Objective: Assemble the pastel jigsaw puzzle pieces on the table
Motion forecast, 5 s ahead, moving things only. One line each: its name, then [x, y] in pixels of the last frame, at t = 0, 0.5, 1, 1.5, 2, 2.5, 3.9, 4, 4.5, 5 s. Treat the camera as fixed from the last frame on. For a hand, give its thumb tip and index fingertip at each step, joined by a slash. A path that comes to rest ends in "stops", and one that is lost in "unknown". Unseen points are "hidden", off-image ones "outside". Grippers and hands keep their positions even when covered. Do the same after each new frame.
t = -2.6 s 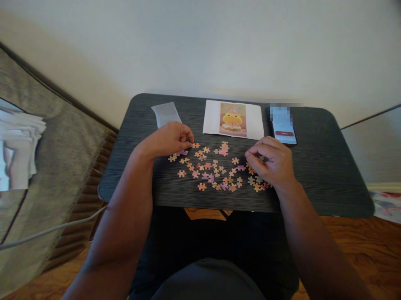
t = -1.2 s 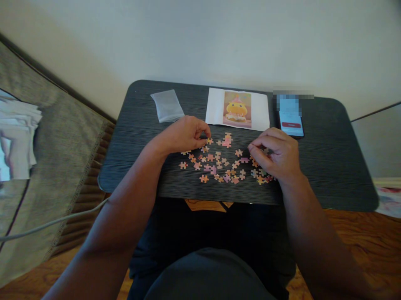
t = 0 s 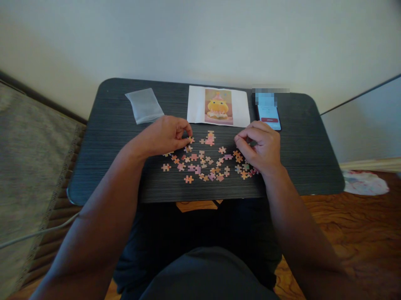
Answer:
left hand: [190, 142]/[189, 140] [188, 140]/[187, 137] [186, 139]/[187, 137] [187, 138]/[186, 137] [186, 137]/[186, 136] [178, 129]/[177, 129] [171, 147]/[160, 137] [172, 147]/[160, 137] [170, 141]/[160, 138] [167, 144]/[161, 138]
right hand: [237, 139]/[238, 144] [261, 124]/[255, 131] [276, 146]/[264, 145] [276, 156]/[269, 150] [272, 157]/[267, 154] [271, 157]/[266, 154] [270, 157]/[268, 155] stops

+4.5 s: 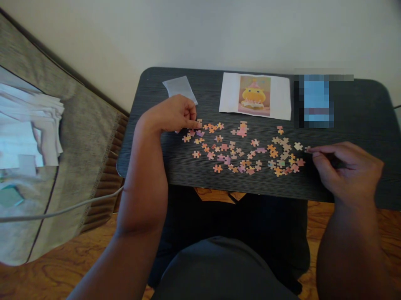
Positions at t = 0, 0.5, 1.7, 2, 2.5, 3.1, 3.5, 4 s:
left hand: [201, 129]/[192, 125] [198, 132]/[192, 125] [188, 125]/[188, 125] [185, 122]/[185, 123] [189, 128]/[185, 126] [193, 127]/[186, 128] stops

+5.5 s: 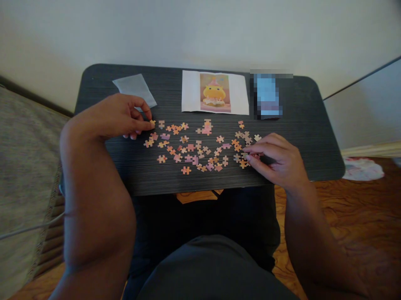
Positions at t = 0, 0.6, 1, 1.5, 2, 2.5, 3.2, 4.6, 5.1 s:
pinkish-beige jigsaw piece: [226, 159] [226, 159] [223, 125] [213, 129] [212, 129] [212, 130] [214, 129] stops
left hand: [155, 129]/[151, 123] [189, 119]/[187, 121] [199, 125]/[207, 125] [205, 135]/[210, 135] [206, 134]/[209, 139] [207, 133]/[208, 140] [206, 131]/[210, 137] [207, 130]/[212, 134] [199, 123]/[204, 129]
right hand: [249, 158]/[243, 153] [226, 162]/[225, 160] [224, 127]/[229, 126] [215, 129]/[217, 130] [214, 129]/[214, 130] [211, 132]/[212, 132] [212, 134]/[215, 122] [227, 123]/[234, 121] [259, 132]/[260, 131]

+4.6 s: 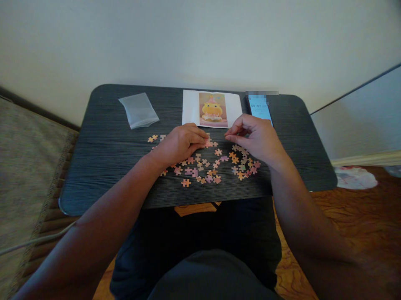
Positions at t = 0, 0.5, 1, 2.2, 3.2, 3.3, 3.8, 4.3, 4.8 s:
left hand: [206, 144]/[211, 147] [199, 138]/[203, 143] [193, 133]/[194, 136] [185, 137]/[184, 139] [185, 140]/[182, 140] stops
right hand: [225, 138]/[231, 136] [255, 146]/[255, 144] [245, 149]/[243, 147] [235, 150]/[235, 148] [244, 152]/[242, 147] [244, 152]/[242, 149] [242, 149]/[240, 146] [237, 150]/[236, 147] [237, 150]/[237, 147]

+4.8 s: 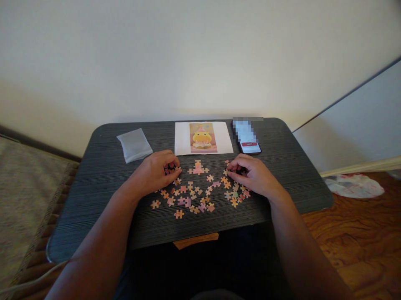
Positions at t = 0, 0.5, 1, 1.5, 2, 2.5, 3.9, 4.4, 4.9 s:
grey-green jigsaw piece: [227, 195] [227, 195] [227, 195] [227, 195] [228, 196] [222, 181] [203, 166] stops
left hand: [180, 170]/[177, 170] [180, 170]/[177, 170] [177, 167]/[176, 168] [177, 168]/[175, 168] [178, 168]/[176, 168] [186, 168]/[188, 168] [196, 177]/[203, 175] [198, 179]/[204, 176] [198, 180]/[205, 175]
right hand: [229, 174]/[228, 171] [229, 173]/[228, 170] [244, 159]/[242, 158] [234, 180]/[234, 180] [229, 201]/[228, 194] [222, 182]/[226, 182] [204, 165]/[206, 166] stops

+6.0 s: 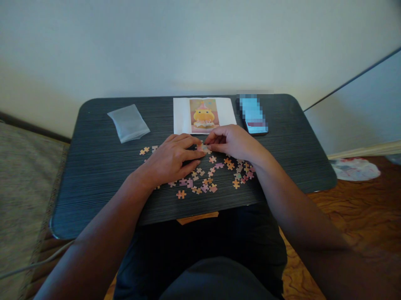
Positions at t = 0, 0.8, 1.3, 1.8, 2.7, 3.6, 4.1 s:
grey-green jigsaw piece: [204, 148] [204, 147] [205, 147] [205, 147] [204, 147] [204, 147] [219, 144]
right hand: [208, 149]/[206, 148] [207, 148]/[207, 146] [207, 147]/[207, 146] [206, 148]/[207, 146] [208, 147]/[207, 146] [207, 148]/[207, 147] [219, 144]/[223, 143]

